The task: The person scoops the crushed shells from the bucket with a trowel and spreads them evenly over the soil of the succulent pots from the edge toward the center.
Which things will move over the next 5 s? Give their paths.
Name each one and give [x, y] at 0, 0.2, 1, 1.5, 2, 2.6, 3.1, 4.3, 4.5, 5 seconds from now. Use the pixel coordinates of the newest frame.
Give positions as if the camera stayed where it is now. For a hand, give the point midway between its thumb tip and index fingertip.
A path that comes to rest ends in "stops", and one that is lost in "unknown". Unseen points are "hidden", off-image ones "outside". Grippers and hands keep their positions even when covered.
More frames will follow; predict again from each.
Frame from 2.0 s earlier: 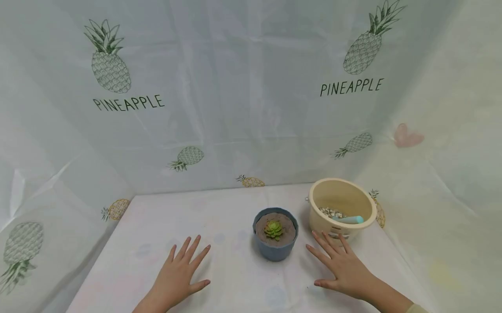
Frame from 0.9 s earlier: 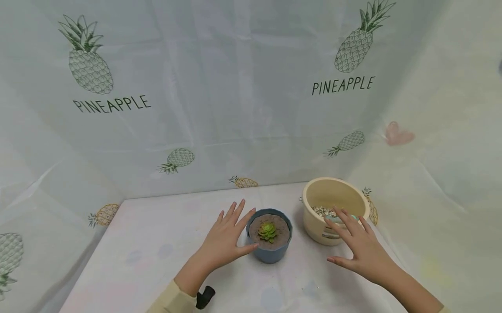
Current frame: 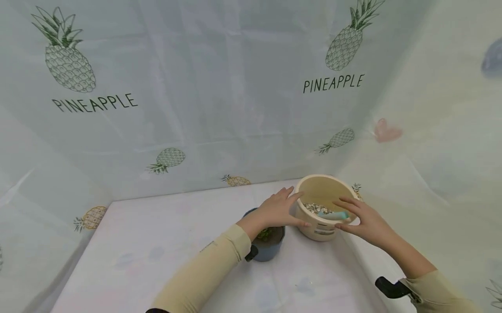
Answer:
light blue trowel: [329, 216] [329, 216] [329, 216] [328, 214] [326, 206] [330, 201] [331, 200] [324, 205] [325, 206] [331, 206]
left hand: [309, 209] [310, 207] [307, 204] [305, 205] stops
right hand: [338, 216] [339, 215] [340, 219] [341, 216] [335, 204] [346, 199] [346, 201] [339, 206] [341, 206] [348, 202]

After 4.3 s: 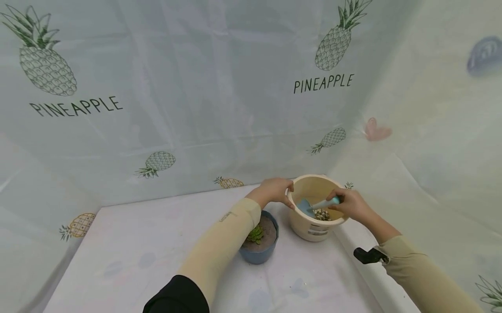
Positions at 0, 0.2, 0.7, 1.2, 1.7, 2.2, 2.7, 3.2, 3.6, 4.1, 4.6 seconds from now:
light blue trowel: [317, 205] [318, 207] [323, 207] [327, 205] [329, 203] [333, 203] [338, 200] [324, 201] [300, 209] [280, 219] [267, 223]
left hand: [296, 202] [296, 202] [296, 202] [297, 202] [295, 199] [282, 199] [259, 212] [244, 224] [237, 232] [237, 237] [237, 238]
right hand: [331, 206] [333, 207] [341, 202] [349, 200] [354, 198] [361, 199] [368, 199] [354, 199] [329, 205] [308, 213] [291, 216]

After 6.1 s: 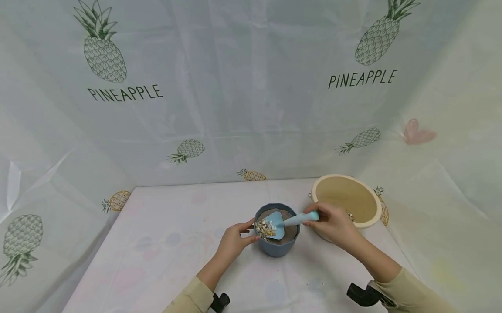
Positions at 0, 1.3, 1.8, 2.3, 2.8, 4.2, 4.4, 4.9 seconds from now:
light blue trowel: [287, 222] [285, 212] [289, 219] [286, 212] [287, 212] [312, 214] [328, 209] [366, 199]
left hand: [260, 231] [259, 230] [259, 230] [260, 230] [260, 230] [274, 208] [289, 207] [316, 202]
right hand: [307, 222] [303, 206] [307, 213] [303, 204] [304, 206] [338, 216] [357, 213] [400, 208]

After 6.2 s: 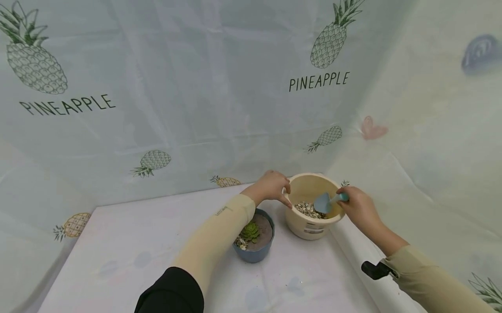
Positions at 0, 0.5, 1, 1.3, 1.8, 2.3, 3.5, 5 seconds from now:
light blue trowel: [330, 202] [320, 201] [313, 205] [313, 207] [318, 209] [324, 207] [330, 200] [270, 217]
left hand: [293, 203] [293, 203] [292, 203] [292, 203] [292, 203] [292, 204] [287, 203] [237, 231]
right hand: [343, 200] [332, 202] [325, 206] [327, 207] [336, 206] [347, 203] [359, 199] [295, 209]

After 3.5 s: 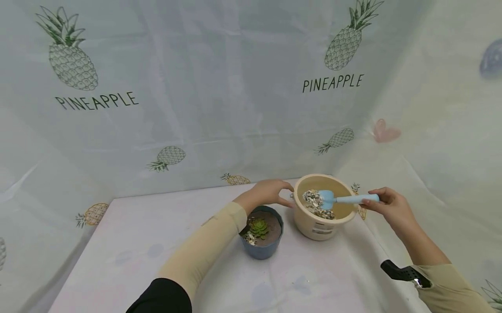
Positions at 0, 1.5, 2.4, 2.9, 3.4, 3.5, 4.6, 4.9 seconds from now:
light blue trowel: [340, 200] [281, 214] [280, 215] [276, 216] [271, 220] [270, 222] [261, 220] [259, 221]
blue pot with green succulent: [261, 232] [261, 232] [258, 233] [256, 234] [254, 236] stops
left hand: [297, 201] [247, 227] [247, 230] [241, 232] [238, 237] stops
right hand: [370, 200] [305, 207] [305, 208] [300, 209] [295, 212] [295, 213] [280, 211] [276, 213]

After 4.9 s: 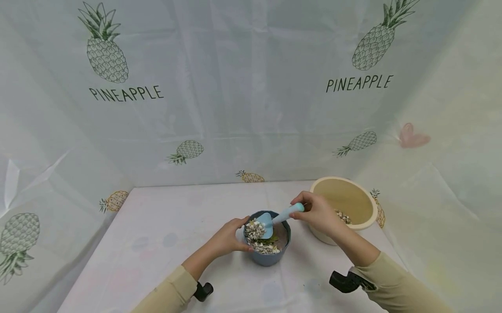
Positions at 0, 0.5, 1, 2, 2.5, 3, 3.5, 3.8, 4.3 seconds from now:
light blue trowel: [275, 220] [276, 226] [271, 219] [273, 216] [276, 213] [282, 211] [288, 209] [313, 201] [348, 197]
left hand: [253, 235] [253, 235] [252, 236] [252, 236] [252, 235] [253, 228] [267, 209] [289, 204] [315, 206]
right hand: [293, 213] [294, 221] [285, 210] [288, 208] [291, 204] [298, 204] [307, 205] [335, 201] [375, 200]

